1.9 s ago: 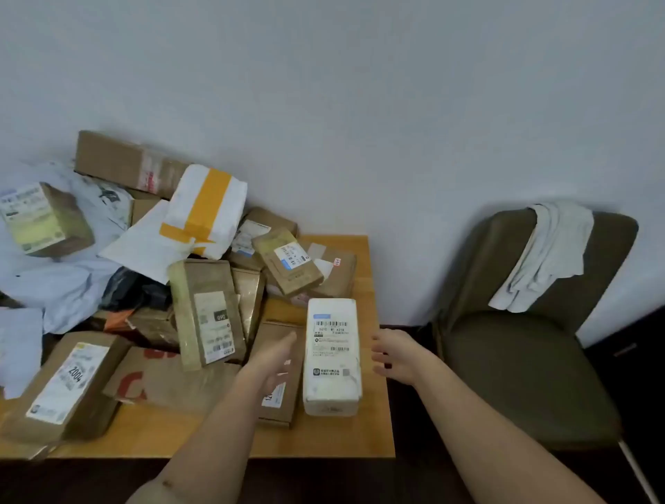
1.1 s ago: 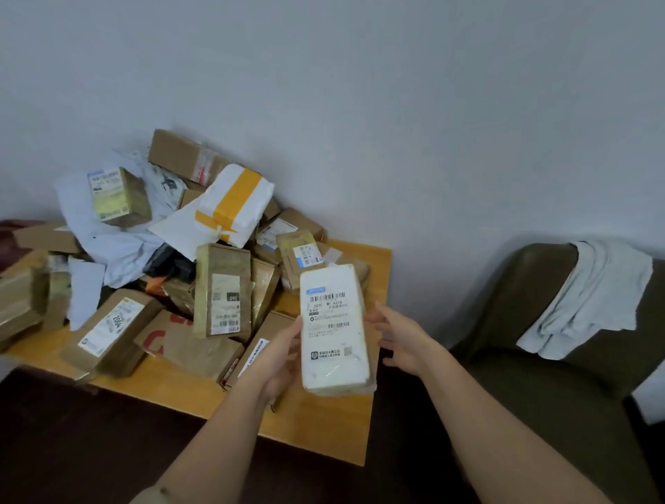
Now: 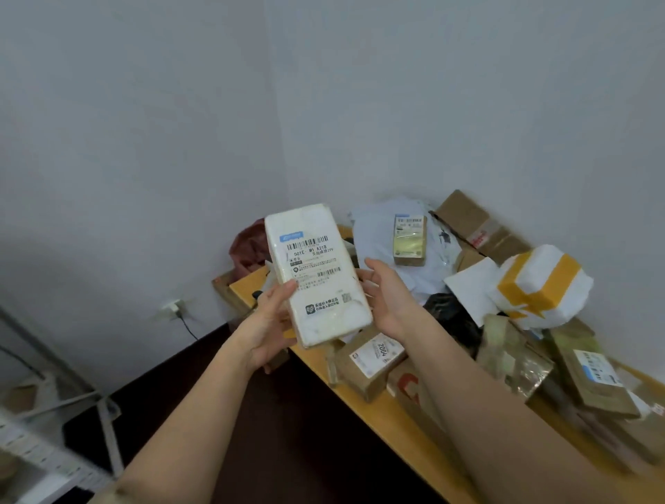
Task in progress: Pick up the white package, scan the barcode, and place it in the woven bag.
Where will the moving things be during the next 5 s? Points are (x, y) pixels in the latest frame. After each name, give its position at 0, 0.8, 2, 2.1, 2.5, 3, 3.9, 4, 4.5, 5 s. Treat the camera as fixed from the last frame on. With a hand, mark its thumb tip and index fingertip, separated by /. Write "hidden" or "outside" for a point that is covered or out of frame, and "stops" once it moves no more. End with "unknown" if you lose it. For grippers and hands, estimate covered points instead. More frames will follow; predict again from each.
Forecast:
white foam package: (317, 273) (201, 229) (222, 217) (227, 215) (247, 219) (263, 194) (247, 178) (247, 178) (251, 184) (247, 191)
gray corded barcode scanner: (266, 288) (266, 288) (275, 279) (274, 275) (273, 239) (256, 180) (216, 119) (214, 118) (214, 114) (241, 129)
left hand: (303, 286)/(306, 286) (189, 226)/(187, 241) (211, 204)/(216, 217) (216, 202)/(222, 214) (235, 201)/(241, 213) (237, 175)/(248, 189) (226, 165)/(223, 170) (226, 164)/(222, 170) (230, 168)/(226, 175) (234, 171)/(227, 181)
right hand: (361, 262)/(348, 275) (260, 231)/(257, 234) (269, 281)/(277, 288) (267, 276)/(272, 282) (265, 241)/(267, 241) (247, 181)/(257, 184) (220, 111)/(218, 120) (218, 109)/(216, 119) (218, 104)/(217, 115) (238, 130)/(240, 131)

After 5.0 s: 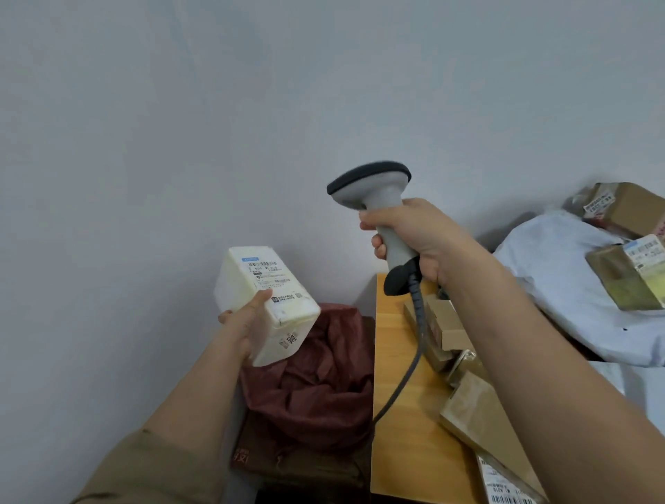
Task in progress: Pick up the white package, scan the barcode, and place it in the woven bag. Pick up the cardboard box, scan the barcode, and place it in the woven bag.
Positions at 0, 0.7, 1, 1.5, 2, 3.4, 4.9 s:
white foam package: (266, 303) (279, 335) (300, 346) (290, 350) (299, 352) stops
gray corded barcode scanner: (384, 215) (331, 298) (323, 332) (327, 347) (368, 300) (474, 295) (414, 280)
flat cardboard box with red mark: (449, 323) (449, 323) (449, 323) (449, 323) (449, 323) (384, 293) (342, 295)
left hand: (273, 290)/(244, 310) (273, 315)/(277, 333) (290, 325)/(296, 340) (277, 348)/(267, 344) (317, 312)/(320, 315) (351, 288)/(347, 293) (325, 266)/(288, 244)
right hand: (361, 219)/(365, 220) (318, 303)/(318, 302) (313, 335)/(313, 333) (316, 350)/(318, 350) (354, 301)/(360, 298) (452, 294)/(463, 288) (382, 284)/(401, 271)

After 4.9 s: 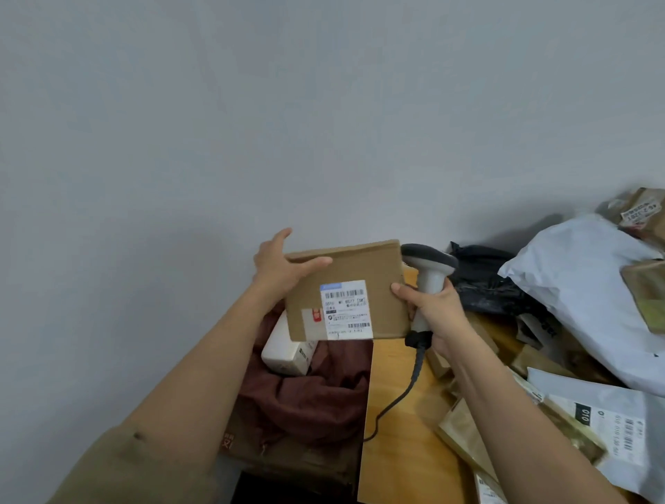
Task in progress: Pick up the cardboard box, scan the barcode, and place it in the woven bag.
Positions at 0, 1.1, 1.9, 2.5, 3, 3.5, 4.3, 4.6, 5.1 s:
gray corded barcode scanner: (428, 283) (409, 264) (404, 314) (390, 323) (441, 311) (626, 436) (593, 447) (571, 408) (564, 385)
flat cardboard box with red mark: (345, 292) (304, 279) (322, 359) (310, 347) (330, 372) stops
taped cardboard box with 060 label: (473, 442) (473, 442) (473, 442) (473, 442) (473, 442) (513, 453) (503, 429) (493, 396) (442, 354)
left hand: (328, 259)/(289, 229) (295, 306)/(293, 307) (309, 352)/(310, 362) (310, 358)/(311, 365) (350, 321)/(353, 323) (466, 411)/(469, 417) (481, 420)/(424, 380) (459, 429)/(435, 360) (435, 390)/(416, 383)
right hand: (392, 285)/(414, 272) (397, 245)/(395, 264) (389, 302)/(390, 309) (378, 313)/(380, 320) (424, 303)/(425, 305) (596, 424)/(594, 420) (567, 442)/(572, 438) (547, 400)/(556, 398) (539, 381)/(547, 379)

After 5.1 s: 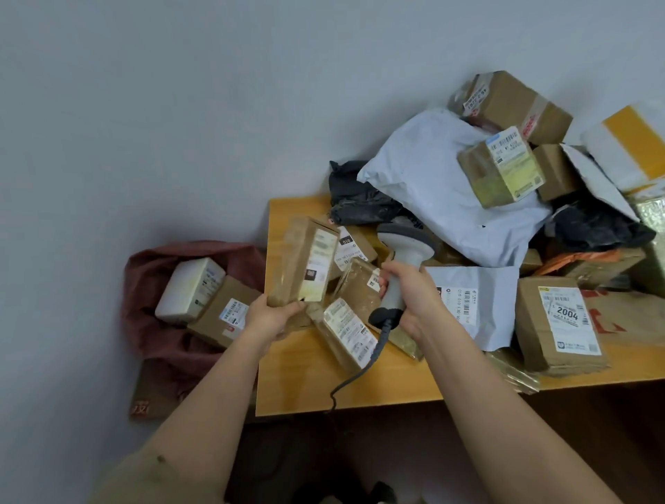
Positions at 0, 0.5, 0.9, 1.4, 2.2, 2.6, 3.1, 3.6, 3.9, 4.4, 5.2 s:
gray corded barcode scanner: (401, 265) (368, 321) (368, 329) (376, 331) (342, 266) (316, 218) (318, 202) (333, 197) (340, 196) (309, 259) (240, 252)
taped cardboard box with 060 label: (302, 265) (284, 292) (254, 290) (192, 291) (247, 280) (235, 259) (224, 266) (220, 275) (219, 285) (218, 266) (190, 250)
small box covered by a white label: (346, 334) (334, 337) (329, 327) (332, 333) (337, 349) stops
left hand: (304, 301)/(289, 299) (295, 322)/(281, 319) (279, 319)/(271, 322) (231, 303)/(231, 315) (266, 316)/(258, 312) (256, 301)/(248, 295) (248, 304)/(242, 298) (246, 309)/(240, 308) (244, 317)/(238, 315) (237, 323)/(243, 313) (168, 264)/(185, 270)
right hand: (380, 267)/(389, 264) (348, 332)/(365, 314) (340, 337)/(365, 320) (344, 342)/(374, 320) (335, 248)/(331, 262) (308, 189)/(300, 219) (305, 167)/(303, 206) (315, 164)/(315, 210) (324, 158)/(323, 208) (267, 277)/(298, 254) (200, 254)/(238, 243)

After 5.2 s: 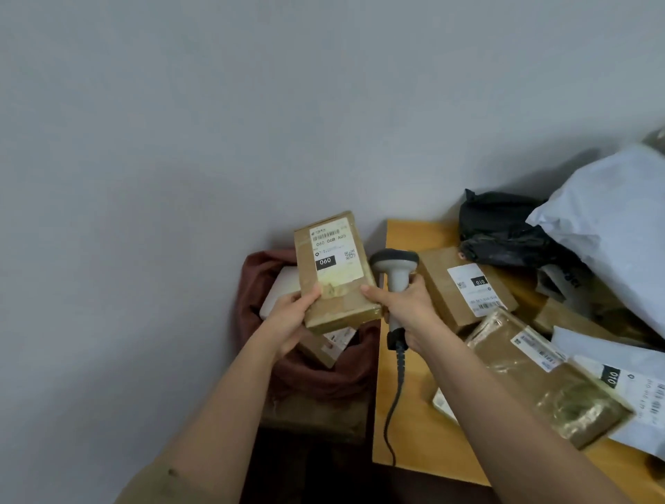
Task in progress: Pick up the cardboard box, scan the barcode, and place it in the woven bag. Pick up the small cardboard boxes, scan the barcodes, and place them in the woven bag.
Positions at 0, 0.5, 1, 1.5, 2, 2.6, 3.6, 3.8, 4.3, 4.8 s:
gray corded barcode scanner: (396, 288) (359, 297) (380, 296) (417, 292) (551, 375) (520, 403) (542, 282) (547, 262) (612, 261) (560, 286)
taped cardboard box with 060 label: (336, 272) (301, 293) (311, 310) (318, 311) stops
small box covered by a white label: (444, 404) (444, 404) (444, 404) (444, 404) (444, 404) (464, 404) (438, 303) (405, 304) (363, 306) (329, 353)
left hand: (320, 287)/(328, 293) (288, 297)/(289, 298) (291, 299)/(275, 304) (332, 301)/(332, 299) (451, 373)/(431, 364) (447, 394)/(431, 395) (447, 330)/(426, 318) (416, 328)/(410, 321) (376, 325)/(367, 316) (333, 340)/(328, 346)
right hand: (359, 284)/(390, 276) (341, 290)/(360, 290) (365, 293)/(376, 292) (399, 288)/(411, 284) (527, 376)/(536, 370) (501, 403)/(509, 390) (532, 264)/(522, 274) (553, 239)/(524, 259) (629, 230)/(588, 268) (539, 277)/(528, 283)

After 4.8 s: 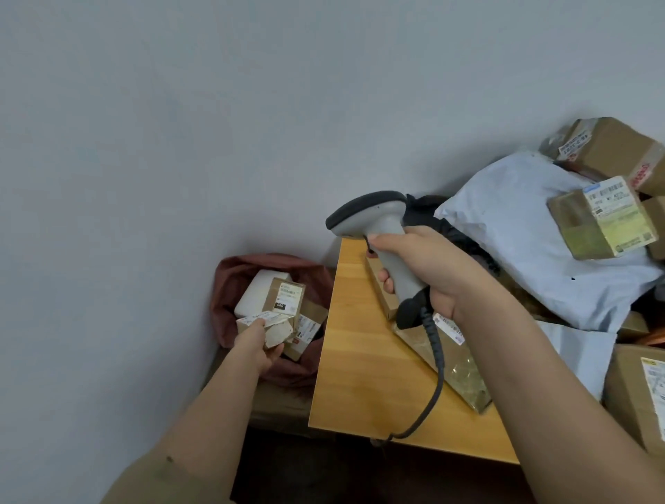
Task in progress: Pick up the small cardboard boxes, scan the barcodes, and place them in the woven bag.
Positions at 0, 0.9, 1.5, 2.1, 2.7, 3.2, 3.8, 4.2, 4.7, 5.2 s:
gray corded barcode scanner: (384, 246) (301, 280) (320, 251) (519, 301) (519, 350) (496, 343) (457, 351) (470, 357) (464, 307) (476, 244)
small box covered by a white label: (265, 328) (244, 326) stops
long flat box wrapped in glossy tape: (449, 358) (449, 358) (449, 358) (449, 358) (448, 347) (440, 348) (425, 369) (408, 381) (395, 303) (394, 261)
left hand: (268, 318)/(268, 325) (243, 314)/(235, 329) (256, 288)/(249, 296) (397, 311)/(394, 310) (447, 333)/(440, 344) (423, 327)/(412, 357) (445, 349)/(434, 363) (404, 388)/(402, 383) (387, 316)/(384, 305) (337, 229)/(358, 257)
right hand: (365, 239)/(367, 247) (292, 276)/(293, 283) (309, 249)/(311, 252) (497, 302)/(501, 300) (500, 355)/(502, 345) (477, 343)/(482, 332) (442, 356)/(444, 342) (453, 361)/(460, 348) (434, 318)/(453, 298) (458, 280)/(469, 236)

